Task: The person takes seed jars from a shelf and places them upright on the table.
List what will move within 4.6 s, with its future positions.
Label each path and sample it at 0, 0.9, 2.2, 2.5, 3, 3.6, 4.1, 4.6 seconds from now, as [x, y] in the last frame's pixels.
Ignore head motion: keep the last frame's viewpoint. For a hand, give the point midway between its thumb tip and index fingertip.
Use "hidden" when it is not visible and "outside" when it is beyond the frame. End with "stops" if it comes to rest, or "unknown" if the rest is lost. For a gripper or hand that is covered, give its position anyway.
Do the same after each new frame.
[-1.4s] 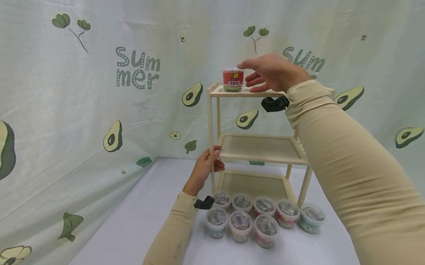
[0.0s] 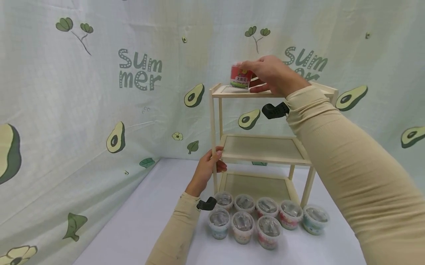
clear seed jar with red and green label: [241, 76] [277, 78] [305, 134] [304, 150] [303, 174] [297, 195] [298, 211] [299, 228]
right hand: [241, 66] [287, 64] [316, 123] [314, 141] [311, 163] [306, 184] [304, 200] [304, 219]

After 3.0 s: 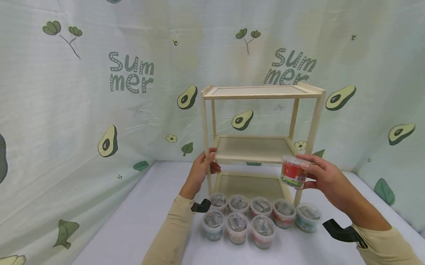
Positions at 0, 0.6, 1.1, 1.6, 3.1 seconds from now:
clear seed jar with red and green label: [294, 172] [289, 193] [291, 209] [292, 226] [290, 233]
right hand: [302, 161] [298, 182] [297, 199] [298, 217] [296, 231]

